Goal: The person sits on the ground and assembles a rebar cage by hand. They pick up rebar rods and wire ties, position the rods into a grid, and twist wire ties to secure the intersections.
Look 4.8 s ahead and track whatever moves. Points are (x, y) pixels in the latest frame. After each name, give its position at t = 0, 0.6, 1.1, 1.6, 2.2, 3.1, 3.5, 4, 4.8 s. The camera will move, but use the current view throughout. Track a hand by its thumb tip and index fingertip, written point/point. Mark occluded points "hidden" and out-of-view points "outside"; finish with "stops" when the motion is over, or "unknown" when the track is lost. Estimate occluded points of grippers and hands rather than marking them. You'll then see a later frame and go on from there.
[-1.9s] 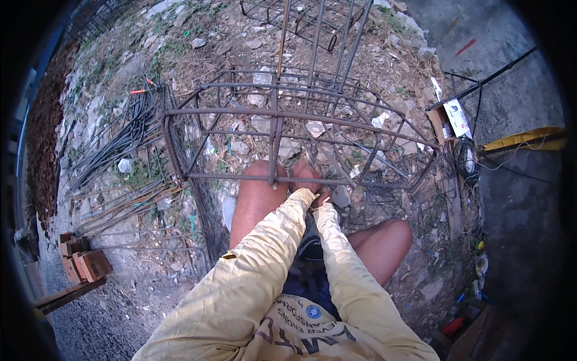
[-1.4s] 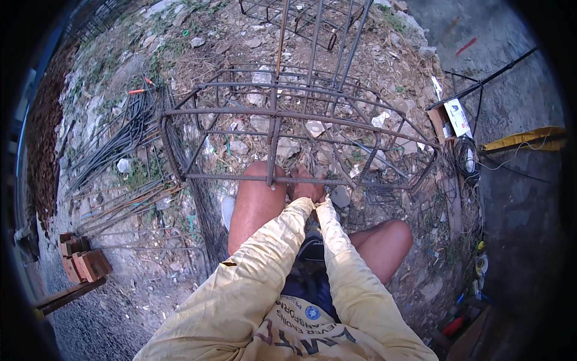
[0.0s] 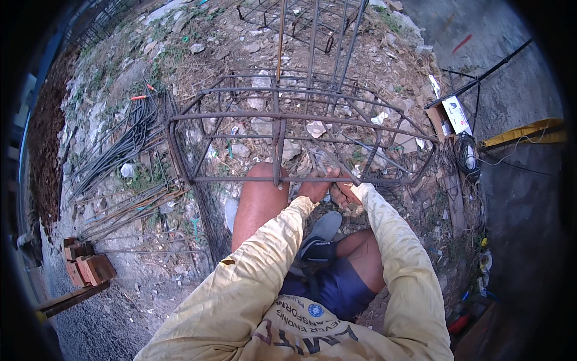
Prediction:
rebar cage with long upright rods: (301, 120) (304, 122) (275, 127) (299, 119) (299, 120) (295, 120) (302, 117) (302, 117) (305, 111)
metal pincers: (325, 171) (319, 192) (292, 175) (317, 181) (322, 179) (321, 178) (318, 177) (317, 171) (315, 177)
left hand: (336, 172)/(325, 180) (324, 173)/(320, 171) (330, 171)/(322, 166) (321, 171)/(319, 163) (323, 160)/(327, 169) (327, 161)/(321, 170) (314, 181)/(316, 189) (331, 217)/(338, 228) (297, 183)/(287, 161)
right hand: (333, 174)/(332, 184) (320, 187)/(316, 191) (316, 191)/(312, 195) (319, 179)/(312, 190) (316, 185)/(316, 191) (322, 193)/(330, 180) (323, 183)/(324, 189) (321, 178)/(308, 194) (311, 185)/(316, 180)

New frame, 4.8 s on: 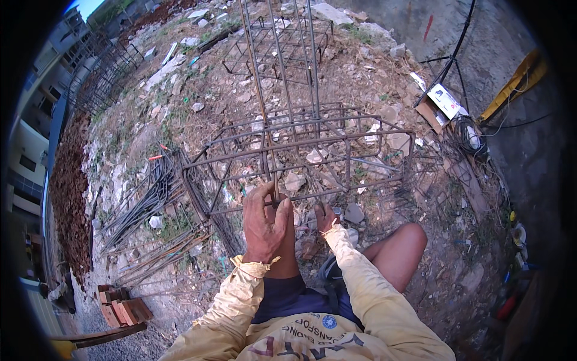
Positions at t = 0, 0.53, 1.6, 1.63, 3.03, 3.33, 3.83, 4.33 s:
rebar cage with long upright rods: (293, 144) (290, 137) (285, 96) (286, 96) (283, 96) (284, 90) (289, 85) (288, 81)
metal pincers: (318, 200) (312, 194) (299, 168) (300, 166) (304, 164) (312, 186) (282, 139) (260, 118)
left hand: (286, 203)/(273, 187) (268, 168)/(261, 171) (258, 100)/(248, 109) (258, 99)/(248, 109) (256, 93)/(246, 105) (256, 87)/(245, 96) (254, 98)/(252, 91) (254, 89)/(254, 101)
right hand: (315, 208)/(321, 203) (318, 195)/(308, 205) (304, 164)/(293, 172) (306, 163)/(293, 172) (310, 165)/(295, 175) (314, 189)/(300, 197) (275, 144)/(272, 155) (253, 130)/(257, 118)

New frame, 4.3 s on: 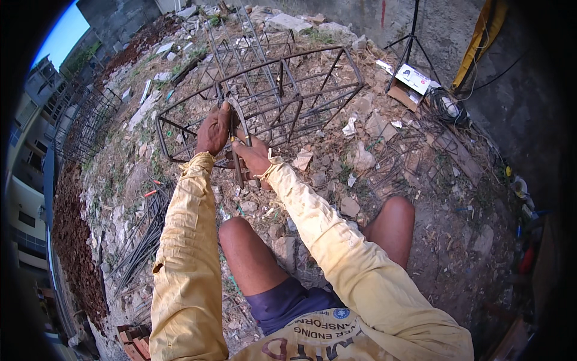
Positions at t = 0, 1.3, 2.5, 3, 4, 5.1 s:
rebar cage with long upright rods: (261, 95) (265, 97) (256, 112) (271, 158) (278, 180) (283, 184)
metal pincers: (239, 133) (244, 125) (382, 154) (383, 143) (334, 68) (338, 126)
left hand: (228, 107)/(231, 118) (227, 108)/(234, 126) (231, 117)/(236, 129) (264, 192)/(263, 203) (299, 251)/(296, 253) (286, 228)/(288, 235)
right hand: (234, 144)/(237, 134) (238, 142)/(245, 143) (375, 144)/(374, 147) (370, 138)/(368, 143) (320, 61)/(313, 69) (331, 109)/(326, 115)

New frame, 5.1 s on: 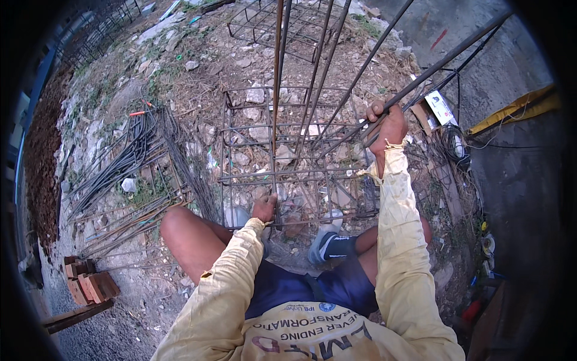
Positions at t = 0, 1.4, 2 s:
rebar cage with long upright rods: (299, 149) (295, 156) (282, 155)
metal pincers: (389, 119) (498, 152) (494, 194)
left hand: (277, 195)/(275, 203) (269, 201)/(263, 201) (243, 196)/(237, 196)
right hand: (390, 100)/(384, 103) (492, 141)/(490, 144) (484, 188)/(482, 191)

